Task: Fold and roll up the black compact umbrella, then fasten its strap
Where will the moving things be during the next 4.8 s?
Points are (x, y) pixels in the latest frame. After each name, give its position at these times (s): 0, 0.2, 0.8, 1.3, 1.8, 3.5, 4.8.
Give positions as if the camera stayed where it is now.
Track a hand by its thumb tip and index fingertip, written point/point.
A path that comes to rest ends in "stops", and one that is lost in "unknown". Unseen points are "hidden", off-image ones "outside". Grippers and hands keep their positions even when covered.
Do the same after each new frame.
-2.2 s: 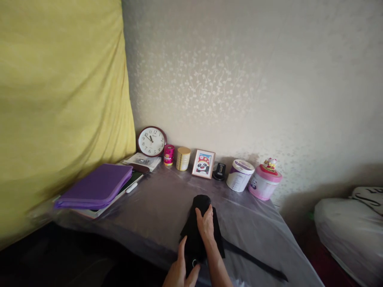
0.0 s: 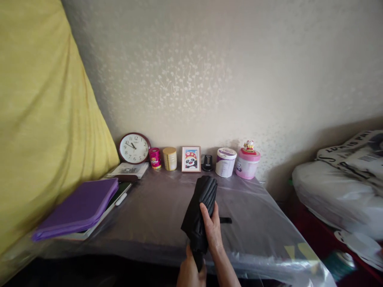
black compact umbrella: (200, 215) (202, 216) (205, 218) (205, 221) (223, 224) (236, 218) (216, 218)
right hand: (204, 206)/(211, 198) (210, 205)/(210, 199) (208, 206)/(212, 198) (209, 208)/(209, 202) (232, 207)/(221, 205) (237, 206)/(244, 201) (216, 213)/(216, 213)

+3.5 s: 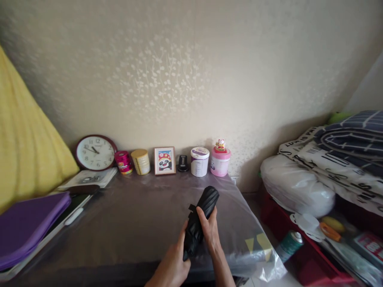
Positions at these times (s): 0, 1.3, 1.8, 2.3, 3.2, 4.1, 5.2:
black compact umbrella: (200, 220) (181, 223) (182, 223) (183, 223) (181, 226) (181, 225) (177, 219)
left hand: (190, 259)/(186, 225) (161, 255)/(173, 225) (165, 258)/(174, 225) (165, 259)/(175, 226) (165, 259)/(169, 231) (163, 257)/(170, 228) (150, 236)/(151, 217)
right hand: (200, 209)/(210, 201) (181, 218)/(180, 218) (181, 219)/(181, 219) (182, 216)/(180, 215) (177, 216)/(176, 215) (184, 215)/(185, 222) (208, 217)/(207, 219)

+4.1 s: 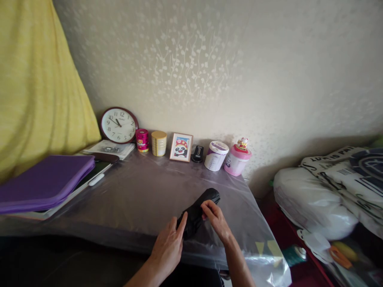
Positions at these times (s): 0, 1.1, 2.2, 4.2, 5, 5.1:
black compact umbrella: (197, 213) (193, 206) (198, 209) (184, 198) (193, 207) (194, 209)
left hand: (177, 237)/(185, 213) (166, 216)/(168, 199) (169, 219)/(179, 202) (171, 221)/(179, 206) (169, 229)/(175, 208) (167, 231)/(175, 208)
right hand: (203, 205)/(203, 211) (224, 212)/(221, 214) (227, 214)/(221, 216) unknown

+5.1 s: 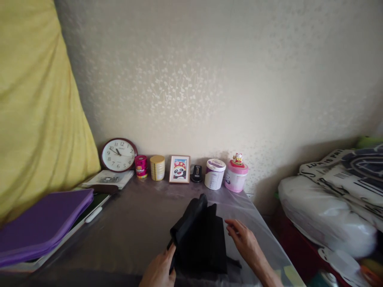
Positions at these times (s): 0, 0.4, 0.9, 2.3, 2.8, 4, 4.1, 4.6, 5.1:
black compact umbrella: (197, 237) (196, 238) (199, 241) (200, 241) stops
left hand: (170, 268)/(177, 238) (167, 266)/(175, 232) (170, 273)/(182, 247) (174, 277)/(185, 243) (172, 277)/(185, 242) (174, 280)/(185, 243) (174, 278)/(185, 243) stops
right hand: (229, 228)/(224, 224) (206, 221)/(199, 217) (187, 212)/(184, 214) (189, 232)/(183, 227) (204, 200)/(201, 199) (205, 202)/(202, 203) (205, 202)/(202, 203) (203, 203)/(202, 205) (199, 199)/(198, 202)

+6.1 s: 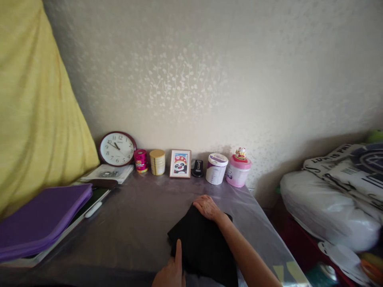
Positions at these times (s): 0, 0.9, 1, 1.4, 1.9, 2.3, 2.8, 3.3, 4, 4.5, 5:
black compact umbrella: (201, 242) (202, 237) (202, 237) (202, 238) (198, 236) stops
left hand: (178, 274)/(179, 241) (180, 269)/(177, 241) (180, 268)/(177, 241) (181, 270)/(177, 241) (181, 269)/(177, 241) (181, 273)/(185, 236) (178, 270)/(187, 238) (179, 271)/(181, 236) (181, 269)/(181, 237) (182, 265)/(179, 236) (183, 259)/(177, 235)
right hand: (195, 204)/(194, 208) (236, 245)/(226, 235) (234, 242)/(225, 235) (210, 214)/(204, 211) (190, 210)/(186, 209) (189, 211)/(185, 211) (190, 227)/(184, 224) (190, 221)/(184, 216) (208, 197)/(206, 195) (235, 242)/(228, 230) (228, 240)/(218, 233)

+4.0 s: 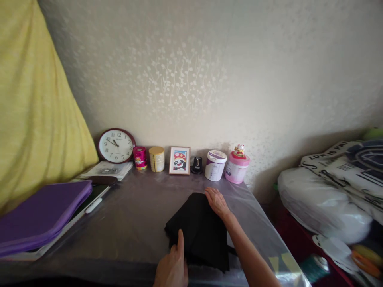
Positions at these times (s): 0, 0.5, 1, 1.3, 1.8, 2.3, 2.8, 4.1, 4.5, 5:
black compact umbrella: (197, 230) (198, 229) (197, 229) (195, 230) (193, 227) (194, 227) (195, 226) (194, 229) (216, 230) hidden
left hand: (180, 260)/(180, 231) (181, 256)/(178, 230) (182, 251)/(177, 229) (183, 250)/(177, 228) (181, 255)/(179, 231) (180, 262)/(182, 229) (179, 256)/(182, 231) (177, 258)/(176, 229) (181, 264)/(184, 229) unknown
right hand: (207, 193)/(205, 191) (233, 235)/(226, 224) (226, 233)/(216, 226) (209, 212)/(202, 208) (185, 204)/(180, 203) (183, 206)/(180, 207) (187, 219)/(180, 217) (201, 194)/(198, 191) unknown

